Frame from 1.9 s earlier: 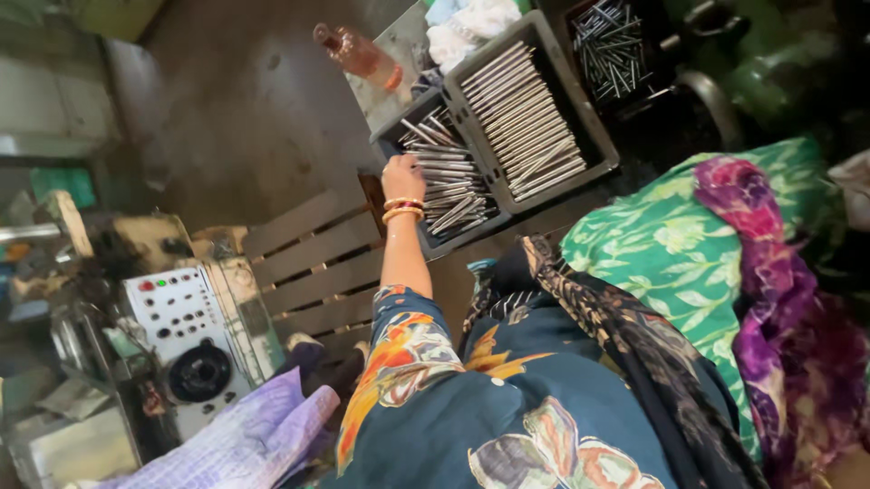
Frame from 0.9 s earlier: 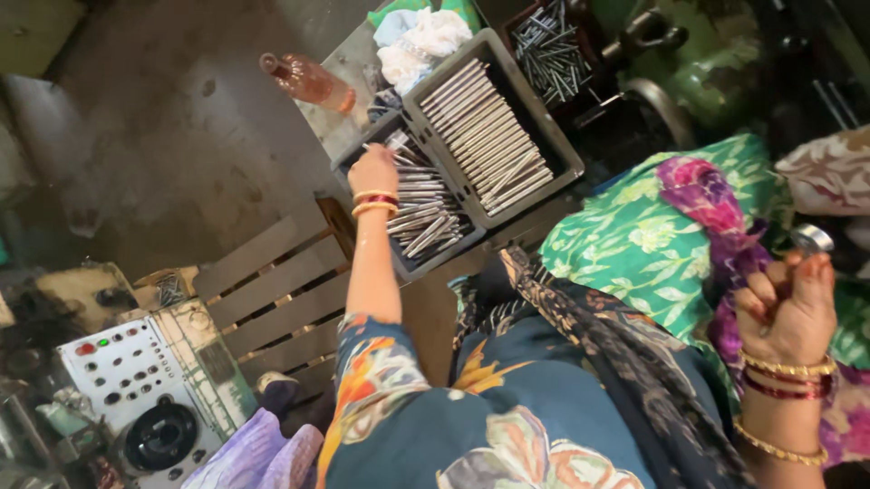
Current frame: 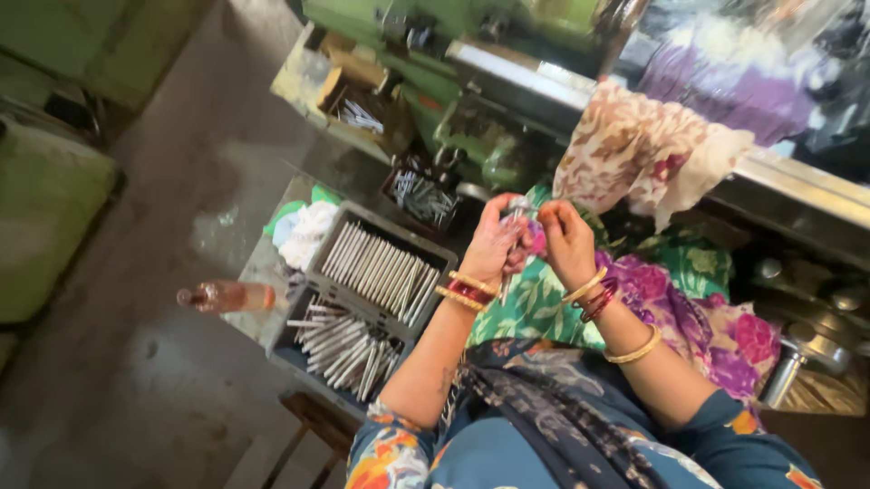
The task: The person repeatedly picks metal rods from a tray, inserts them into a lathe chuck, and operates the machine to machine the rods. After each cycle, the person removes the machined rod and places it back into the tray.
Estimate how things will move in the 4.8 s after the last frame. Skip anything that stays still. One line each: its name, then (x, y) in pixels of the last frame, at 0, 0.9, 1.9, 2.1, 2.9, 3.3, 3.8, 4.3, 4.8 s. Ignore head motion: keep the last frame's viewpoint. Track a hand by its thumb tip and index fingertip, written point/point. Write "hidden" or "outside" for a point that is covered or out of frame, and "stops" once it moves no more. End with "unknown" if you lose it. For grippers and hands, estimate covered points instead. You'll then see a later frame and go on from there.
steel rod: (511, 258) (621, 242) (714, 87) stops
metal lathe dog clamp with screw: (519, 206) (643, 273) (726, 98) stops
left hand: (520, 223)/(517, 204) (693, 277)/(673, 266) (748, 96)/(719, 86) (745, 99)/(717, 87) (741, 100)/(715, 91) (736, 97)/(715, 90) (737, 99)/(713, 91) (723, 99)/(715, 92) (736, 98)/(714, 91)
right hand: (546, 214)/(545, 216) (638, 270)/(637, 303) (660, 264)/(654, 264) (661, 267)/(656, 264) (659, 266)/(654, 270) (657, 266)/(650, 266) stops

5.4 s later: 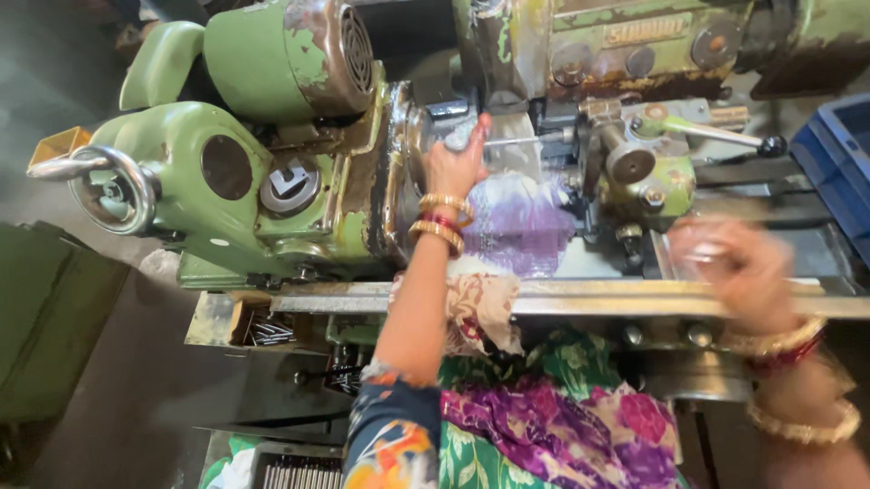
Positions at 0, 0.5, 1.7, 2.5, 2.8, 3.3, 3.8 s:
steel rod: (459, 143) hidden hidden hidden hidden (526, 159) (514, 168)
metal lathe dog clamp with screw: hidden (492, 138) (492, 138) (492, 138) (492, 138) (493, 137) (476, 152)
tailstock lever with black knob: (714, 133) (702, 119) (712, 132) (710, 131) (710, 131) (704, 136) (703, 134)
left hand: (488, 135)/(478, 163) (504, 139)/(510, 150) (504, 131)/(507, 140) (501, 135)/(503, 145) (503, 135)/(505, 143) (505, 130)/(510, 136) (485, 137)/(496, 145)
right hand: (695, 249)/(691, 246) (748, 140)/(741, 131) (764, 141)/(752, 147) (765, 140)/(754, 147) (764, 142)/(753, 148) (749, 138)/(739, 152) (763, 149)/(755, 143)

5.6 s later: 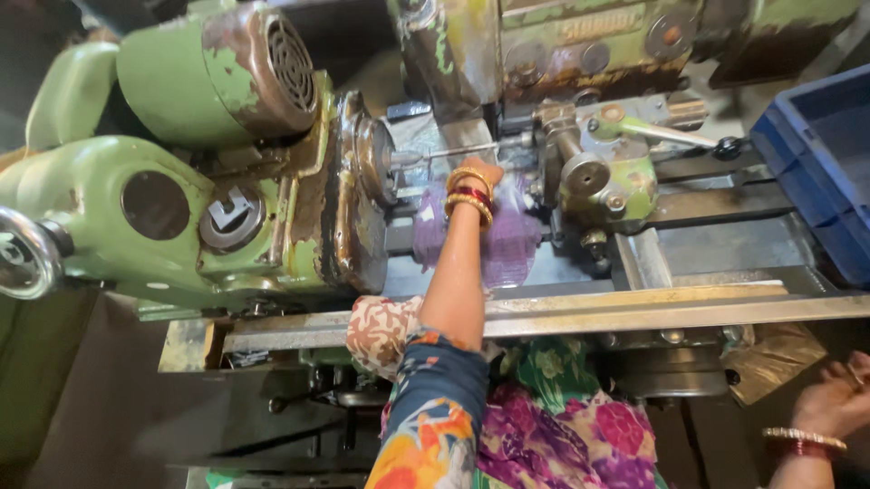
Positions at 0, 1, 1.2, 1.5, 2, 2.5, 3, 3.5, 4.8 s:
metal lathe dog clamp with screw: hidden (249, 479) (250, 479) (250, 476) (246, 478) (240, 469) (248, 479) outside (236, 482)
flat metal snap gauge: (230, 209) (230, 209) (230, 209) (211, 188) (223, 209) (309, 443) (306, 484) (319, 460) outside
thin metal pin key: hidden hidden hidden hidden hidden (298, 485) outside outside outside
left hand: (492, 170)/(482, 171) (256, 474)/(256, 475) (256, 477)/(261, 475) (252, 486)/(263, 476) (248, 487)/(259, 479) (245, 479)/(256, 474) outside/(270, 487) outside outside/(253, 476)
right hand: (855, 365)/(867, 353) (552, 294)/(559, 283) (273, 279)/(266, 252) (186, 251)/(174, 215) (204, 253)/(190, 238) (286, 471)/(265, 475) outside (317, 477)/(294, 481) outside

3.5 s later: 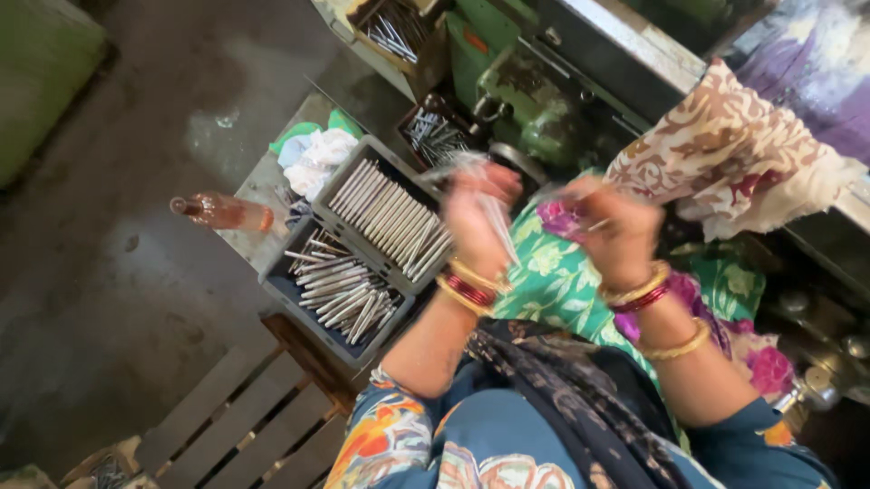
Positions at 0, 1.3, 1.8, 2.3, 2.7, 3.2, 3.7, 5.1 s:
steel rod: (495, 220) (511, 202) (444, 198) (443, 190) (473, 182) (541, 205) (525, 220) hidden
metal lathe dog clamp with screw: (465, 163) (506, 148) (414, 154) (447, 181) (477, 171) (546, 196) (541, 215) (594, 184)
flat metal snap gauge: (555, 193) (562, 230) (635, 213) outside outside stops
thin metal pin key: (595, 225) (591, 261) (658, 253) hidden hidden hidden hidden hidden
left hand: (445, 166)/(468, 169) (493, 159)/(517, 155) (433, 158)/(438, 152) (453, 189)/(447, 189) (495, 173)/(474, 161) (560, 192)/(548, 171) (549, 217)/(540, 191) (354, 242)/(356, 238)
right hand: (608, 201)/(596, 187) (588, 235)/(572, 217) (654, 217)/(644, 206) outside (558, 132)/(552, 133) (575, 172)/(566, 187) (572, 213)/(561, 225) (616, 192)/(617, 200)

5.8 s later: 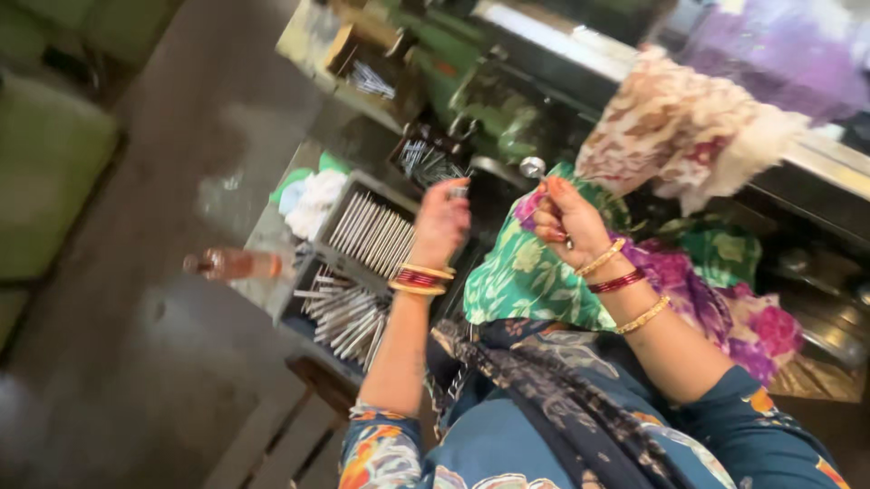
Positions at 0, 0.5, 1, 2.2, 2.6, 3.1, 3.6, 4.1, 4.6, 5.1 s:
steel rod: (458, 204) (614, 254) (832, 252) hidden hidden outside outside outside outside outside
metal lathe dog clamp with screw: (533, 168) (620, 197) (788, 259) hidden hidden hidden hidden hidden hidden hidden
left hand: (449, 206)/(452, 187) (578, 195)/(578, 175) (725, 254)/(697, 238) outside outside outside outside outside outside outside
right hand: (556, 179)/(550, 192) (615, 189)/(605, 199) (680, 245)/(667, 265) outside outside outside outside outside outside outside

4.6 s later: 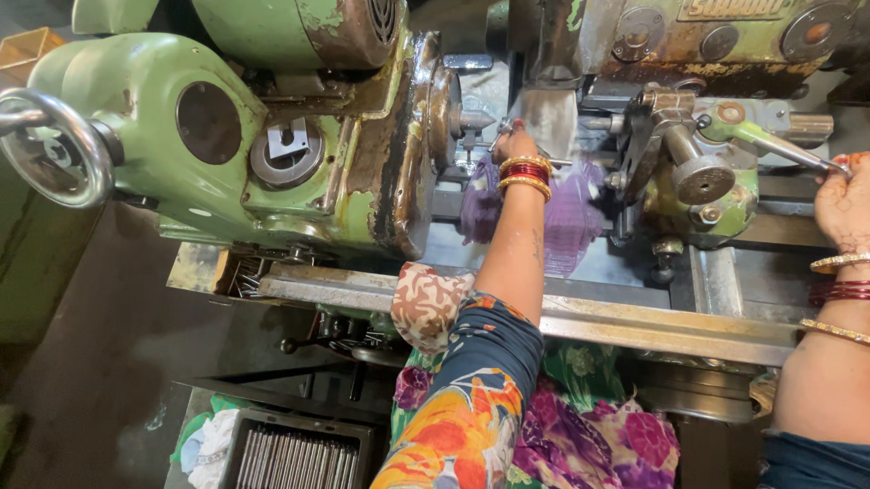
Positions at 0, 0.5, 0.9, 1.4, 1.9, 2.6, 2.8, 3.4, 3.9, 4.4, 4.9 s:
steel rod: (541, 153) (535, 149) (551, 134) (554, 127) (559, 130) (402, 264) (256, 387) (292, 473) (272, 481) (306, 452) (279, 443)
steel rod: (538, 160) (540, 146) (528, 127) (558, 119) (543, 120) (543, 120) (543, 120) hidden hidden hidden hidden
metal lathe dog clamp with screw: (507, 129) (505, 130) (504, 131) hidden hidden (401, 252) (253, 372) (299, 459) (271, 477) (317, 427) (351, 377)
tailstock lever with black knob: (788, 151) (789, 151) (785, 152) (782, 155) (808, 142) (808, 142) (808, 142) hidden hidden hidden hidden
left hand: (516, 119)/(522, 135) (512, 120)/(520, 123) (510, 123)/(516, 119) (515, 118)/(518, 112) (528, 109)/(529, 108) (413, 264)/(387, 250) (272, 362)/(257, 363) (325, 437)/(307, 430) (322, 447)/(305, 433) (347, 426)/(328, 412) (289, 449)/(287, 431)
right hand: (841, 153)/(834, 162) (843, 160)/(835, 166) (840, 164)/(831, 175) (821, 192)/(829, 189) unknown

